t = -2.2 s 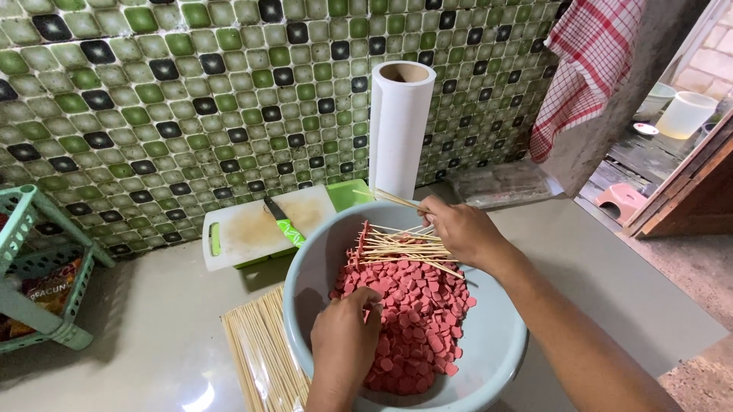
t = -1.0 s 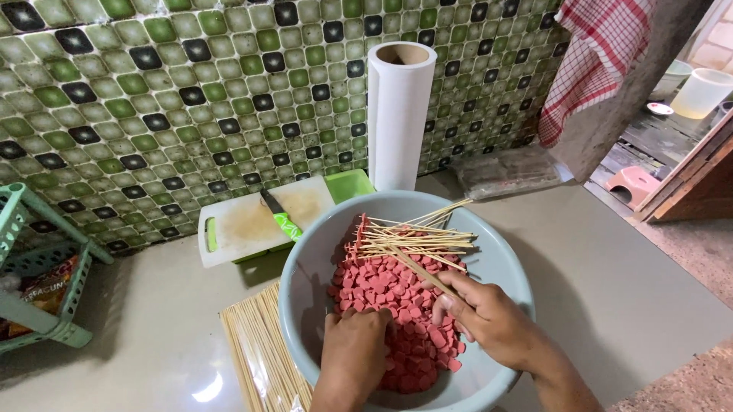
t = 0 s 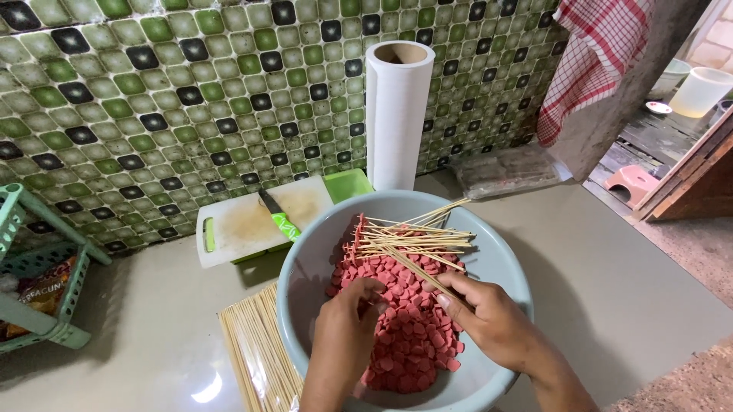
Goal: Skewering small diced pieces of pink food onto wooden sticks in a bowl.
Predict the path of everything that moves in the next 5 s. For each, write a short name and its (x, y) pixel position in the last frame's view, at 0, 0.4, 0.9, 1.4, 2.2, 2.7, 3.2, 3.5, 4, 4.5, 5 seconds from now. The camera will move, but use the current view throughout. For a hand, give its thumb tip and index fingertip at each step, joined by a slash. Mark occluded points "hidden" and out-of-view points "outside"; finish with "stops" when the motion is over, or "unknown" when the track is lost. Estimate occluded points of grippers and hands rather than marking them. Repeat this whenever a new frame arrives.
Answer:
bunch of wooden skewers: (426, 276) (417, 287) (417, 293) (415, 289) (416, 293) (424, 284) (444, 277) (441, 277) (431, 275) (423, 286) (423, 286)
small pink food slice: hidden (364, 274) (348, 272) (349, 269) (372, 287) (371, 281) (369, 280) (366, 277) (345, 271) stops
left hand: (380, 305)/(382, 292) (365, 284)/(367, 270) (348, 278)/(348, 264) (350, 273)/(348, 261) (382, 285)/(388, 286) (378, 283)/(384, 291) (377, 282)/(383, 290) (374, 280)/(379, 290) (347, 277)/(345, 262) (343, 277)/(332, 260) (345, 280)/(337, 265)
right hand: (439, 295)/(434, 305) (439, 305)/(422, 291) (436, 311)/(429, 307) (436, 309)/(428, 307) (431, 311)/(431, 313) (432, 305)/(432, 313) (440, 294)/(424, 290) (440, 295)/(428, 303) (442, 299)/(430, 288) (435, 305)/(424, 303) (436, 307)/(428, 307)

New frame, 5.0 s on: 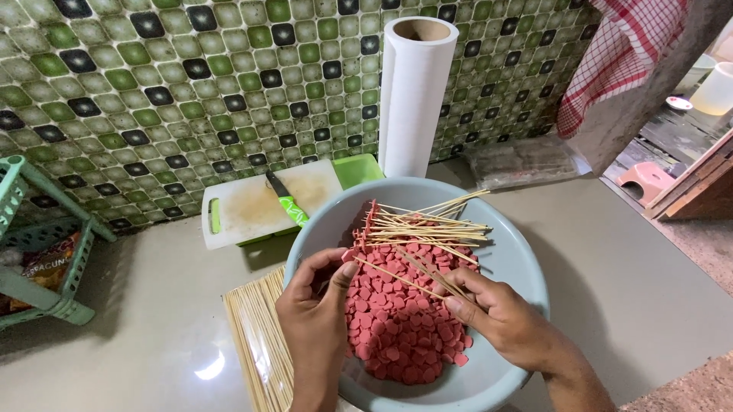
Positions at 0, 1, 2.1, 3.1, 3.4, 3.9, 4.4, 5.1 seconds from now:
bunch of wooden skewers: (435, 277) (436, 277) (436, 276) (454, 263) (443, 212) (426, 204) (426, 205) (424, 214)
small pink food slice: (350, 255) (358, 257) (361, 254) (401, 252) hidden hidden hidden hidden
left hand: (354, 268)/(347, 252) (359, 269)/(351, 253) (359, 268)/(354, 254) (352, 268)/(352, 253) (358, 279)/(364, 259) (361, 279)/(367, 259) (364, 282)/(369, 259) (382, 298)/(388, 288)
right hand: (448, 299)/(439, 299) (450, 300)/(440, 292) (451, 301)/(443, 289) (459, 284)/(444, 286) (466, 240)/(476, 257) (449, 219)/(458, 228) (447, 217)/(455, 223) (450, 241)/(438, 252)

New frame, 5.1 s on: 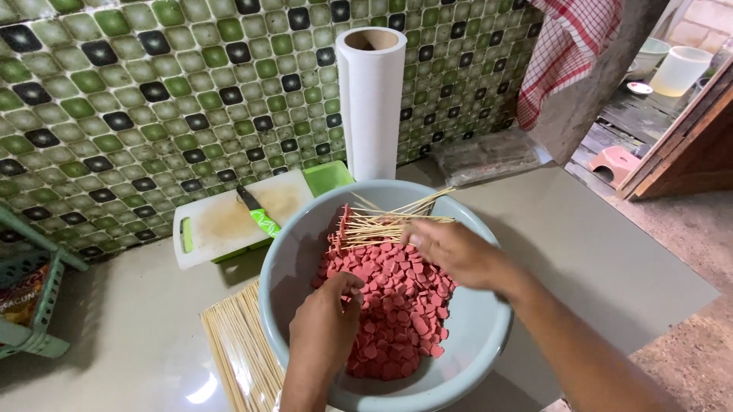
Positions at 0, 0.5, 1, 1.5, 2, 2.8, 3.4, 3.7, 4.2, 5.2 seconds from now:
bunch of wooden skewers: (387, 215) (412, 267) (403, 271) (407, 272) (409, 268) (407, 268) (409, 279) (404, 277) (400, 284) (398, 280)
left hand: (354, 301)/(360, 290) (380, 347)/(393, 323) (396, 346)/(403, 335) (394, 351)/(399, 338) (377, 331)/(401, 318) (372, 335)/(399, 320) (356, 278)/(356, 269) (346, 271)/(344, 265) (343, 277)/(338, 258) (346, 276)/(344, 264)
right hand: (413, 239)/(405, 251) (421, 286)/(401, 292) (418, 294)/(396, 300) (421, 294)/(403, 303) (422, 290)/(405, 269) (423, 288)/(409, 293) (423, 297)/(408, 275) (418, 299)/(411, 295) stops

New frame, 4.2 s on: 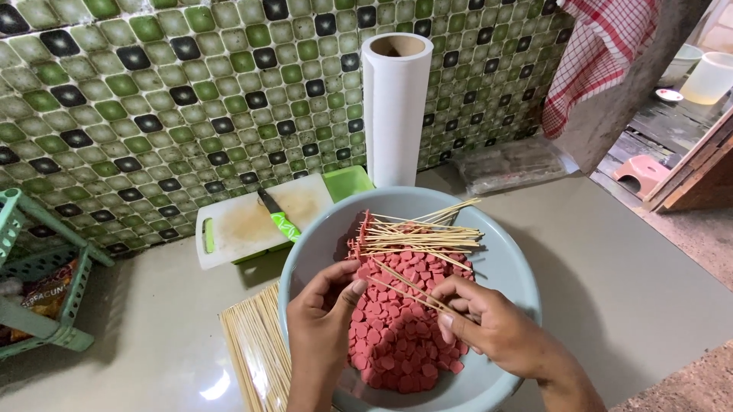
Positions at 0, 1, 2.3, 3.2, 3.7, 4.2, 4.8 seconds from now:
bunch of wooden skewers: (421, 294) (419, 289) (420, 290) (419, 290) (418, 290) (421, 289) (431, 253)
small pink food slice: (363, 274) (367, 269) (372, 275) (374, 276) (379, 277) (384, 279) hidden
left hand: (364, 284)/(359, 265) (368, 284)/(365, 271) (371, 290)/(368, 276) (372, 292)/(372, 277) (378, 292)/(376, 280) (377, 289)/(363, 273) (387, 305)/(385, 279)
right hand: (441, 315)/(433, 308) (441, 313)/(432, 306) (439, 313)/(431, 307) (440, 314)/(432, 304) (442, 314)/(433, 307) (442, 312)/(433, 304) (456, 268)/(447, 277)

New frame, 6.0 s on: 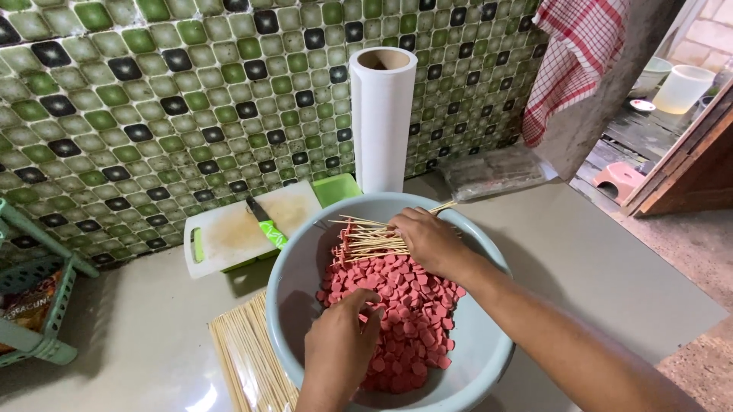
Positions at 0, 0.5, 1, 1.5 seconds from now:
left hand: (377, 313)/(378, 303) (377, 314)/(378, 304) (378, 313)/(375, 307) (396, 333)/(397, 318)
right hand: (403, 230)/(389, 228) (408, 229)/(392, 227) (408, 227)/(395, 223) (417, 250)/(399, 239)

